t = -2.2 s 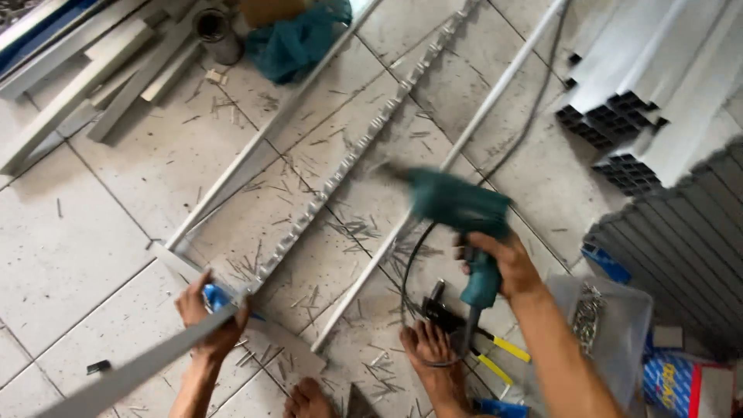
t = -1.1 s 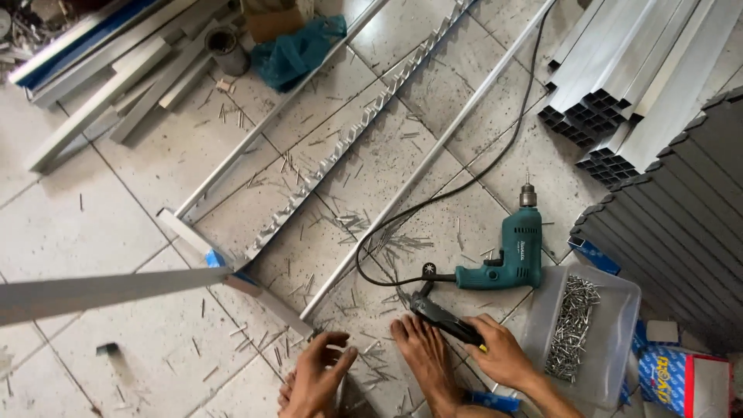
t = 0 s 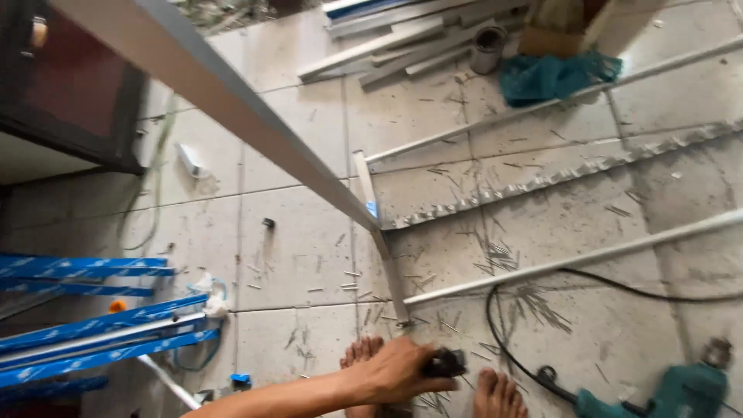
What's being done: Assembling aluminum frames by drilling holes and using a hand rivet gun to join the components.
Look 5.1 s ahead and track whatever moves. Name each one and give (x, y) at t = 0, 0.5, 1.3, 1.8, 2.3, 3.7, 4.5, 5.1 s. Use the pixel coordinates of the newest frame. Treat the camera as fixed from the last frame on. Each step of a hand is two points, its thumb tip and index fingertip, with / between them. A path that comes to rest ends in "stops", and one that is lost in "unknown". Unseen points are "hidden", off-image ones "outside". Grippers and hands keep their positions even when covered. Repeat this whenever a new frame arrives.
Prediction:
black hand rivet gun with yellow grips: (441, 365) (408, 357) (402, 352) (433, 282) (411, 264) (405, 272) (404, 276) (477, 336)
small silver blind rivet: hidden (443, 339) (399, 334) (395, 240) (372, 234) hidden hidden hidden
left hand: (450, 384)/(430, 369) (411, 373)/(393, 374) (419, 371)/(406, 365) (387, 277)/(377, 271) (388, 255)/(374, 250) (404, 228)/(374, 234) (404, 234)/(374, 239) (388, 257)/(355, 241)
right hand: (493, 368)/(492, 376) (451, 355)/(443, 335) (407, 368)/(409, 322) (412, 295)/(424, 281) (398, 269)/(409, 260) (416, 302)/(411, 300) (392, 311)/(394, 315) (464, 379)/(472, 374)

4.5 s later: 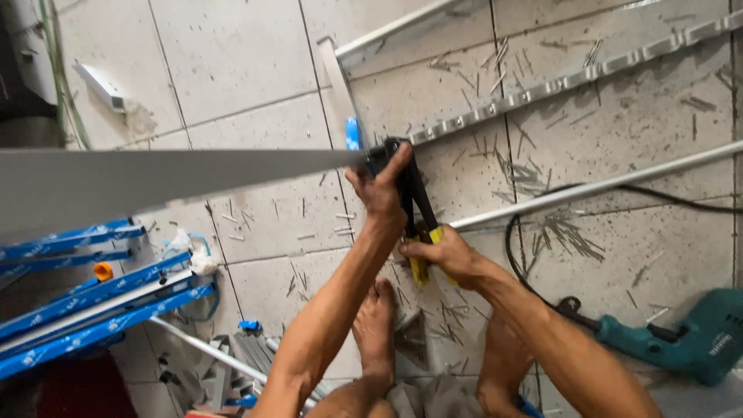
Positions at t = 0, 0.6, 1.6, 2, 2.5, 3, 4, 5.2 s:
teal corded electric drill: (701, 341) (701, 341) outside outside (447, 163) (323, 78) (290, 36) (291, 31)
black hand rivet gun with yellow grips: (413, 200) (501, 252) (554, 341) stops
aluminum rack frame with rails and hook strip: (478, 115) (478, 115) (514, 113) (487, 119) (453, 147) (413, 131) stops
left hand: (408, 151)/(371, 156) (390, 190)/(346, 165) (378, 153)/(361, 119) (365, 155)/(333, 126) (377, 150)/(348, 130) (365, 162)/(332, 133) (369, 148)/(334, 127) (377, 152)/(328, 130)
right hand: (402, 253)/(405, 253) (486, 302)/(495, 294) outside/(730, 351) (671, 384)/(646, 359) (480, 205)/(507, 135) (346, 109)/(313, 44) (305, 53)/outside (315, 42)/outside

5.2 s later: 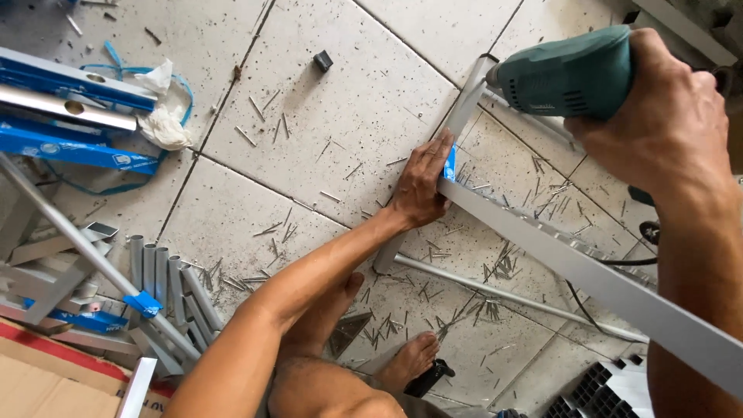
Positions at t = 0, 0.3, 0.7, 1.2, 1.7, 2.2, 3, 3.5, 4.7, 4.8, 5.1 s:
teal corded electric drill: (564, 77) (644, 163) (510, 332) (474, 306) (449, 305) (439, 304) (474, 308) (523, 399) outside stops
black hand rivet gun with yellow grips: (427, 380) (427, 380) (427, 380) (427, 380) (427, 380) (427, 380) (427, 380) (427, 380) outside outside (477, 398)
left hand: (450, 184)/(449, 137) (446, 183)/(452, 135) (487, 136)/(476, 99) (489, 141)/(475, 92) (485, 140)/(477, 93) (485, 144)/(472, 93) (475, 141)/(469, 98) (413, 172)/(401, 128) outside/(436, 400) outside outside/(471, 405)
right hand: (593, 120)/(628, 44) (708, 220)/(667, 196) (522, 389)/(557, 341) (488, 358)/(507, 308) (476, 347)/(477, 300) (469, 344)/(460, 290) (494, 373)/(505, 308) outside/(514, 409) outside outside outside

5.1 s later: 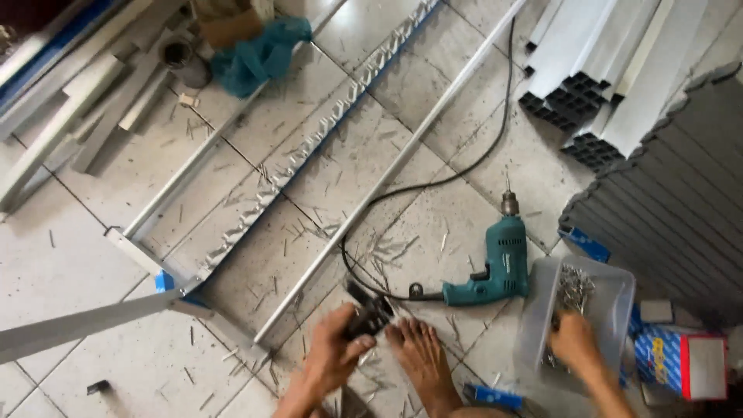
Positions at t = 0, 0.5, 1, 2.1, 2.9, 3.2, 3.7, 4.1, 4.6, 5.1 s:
black hand rivet gun with yellow grips: (367, 318) (306, 361) (289, 382) (289, 349) (276, 346) (277, 357) (272, 350) (279, 353) (283, 352) (290, 342)
small silver blind rivet: hidden hidden (327, 313) (217, 348) hidden hidden hidden hidden hidden hidden
left hand: (378, 341)/(374, 324) (329, 371)/(317, 354) (295, 400)/(280, 407) (240, 335)/(275, 333) (215, 377)/(257, 347) (218, 376)/(259, 347) (218, 363)/(263, 337) (221, 368)/(266, 346) (220, 374)/(268, 347) (262, 339)/(286, 323)
right hand: (549, 325)/(558, 321) (563, 321)/(574, 328) (337, 315)/(325, 302) (321, 407)/(316, 399) (319, 360)/(326, 348) (300, 386)/(313, 353) (311, 373)/(325, 354) (333, 353)/(331, 344) (330, 362)/(296, 350) (318, 380)/(335, 372)

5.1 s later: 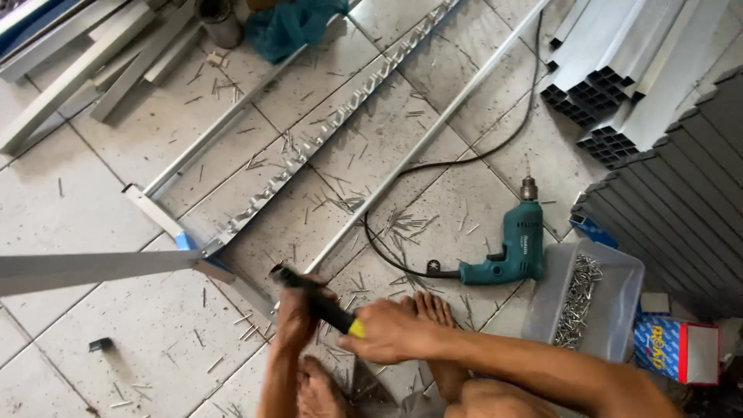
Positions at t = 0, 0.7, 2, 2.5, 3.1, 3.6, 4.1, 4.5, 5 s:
black hand rivet gun with yellow grips: (318, 303) (365, 293) (311, 323) (317, 319) (318, 218) (183, 177) (183, 177) (174, 198) (185, 198)
small silver blind rivet: hidden hidden (282, 314) (275, 323) (264, 210) (154, 182) hidden hidden hidden
left hand: (296, 295)/(317, 283) (372, 314)/(361, 300) (314, 339)/(312, 333) (312, 329)/(313, 332) (299, 238)/(306, 210) (356, 315)/(357, 309) (216, 310)/(223, 302) (117, 201)/(177, 184) (139, 187)/(194, 160)
right hand: (347, 339)/(361, 334) (403, 324)/(396, 305) (292, 308)/(271, 299) (287, 319)/(267, 317) (382, 251)/(375, 244) (241, 174)/(257, 165) (236, 167)/(246, 161) (259, 179)/(271, 172) (261, 203)/(274, 203)

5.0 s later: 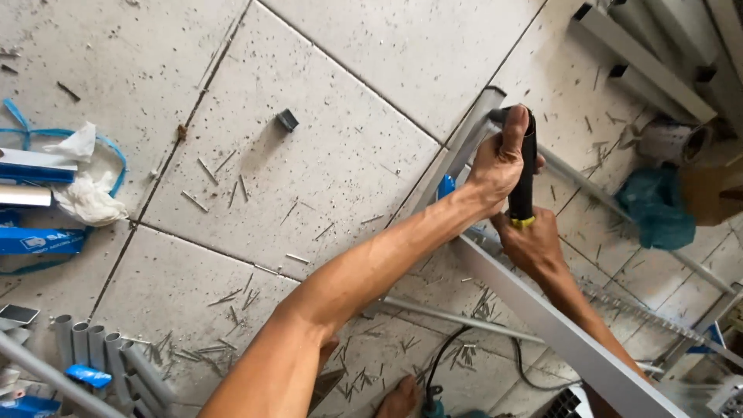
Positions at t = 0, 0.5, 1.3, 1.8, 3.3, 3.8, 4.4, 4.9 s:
black hand rivet gun with yellow grips: (524, 168) (532, 179) (531, 180) (547, 181) outside stops
aluminum rack frame with rails and hook strip: (546, 308) (546, 308) (546, 308) (546, 308) outside (633, 366) outside outside
left hand: (524, 108)/(539, 148) (534, 112)/(543, 149) (533, 116)/(544, 155) (536, 128)/(534, 169) (629, 365)/(631, 365) unknown
right hand: (494, 220)/(501, 237) (503, 234)/(510, 242) (502, 225)/(508, 234) (554, 238)/(556, 226) (495, 376)/(486, 357) (538, 397)/(520, 395) outside (669, 412)/(658, 411)

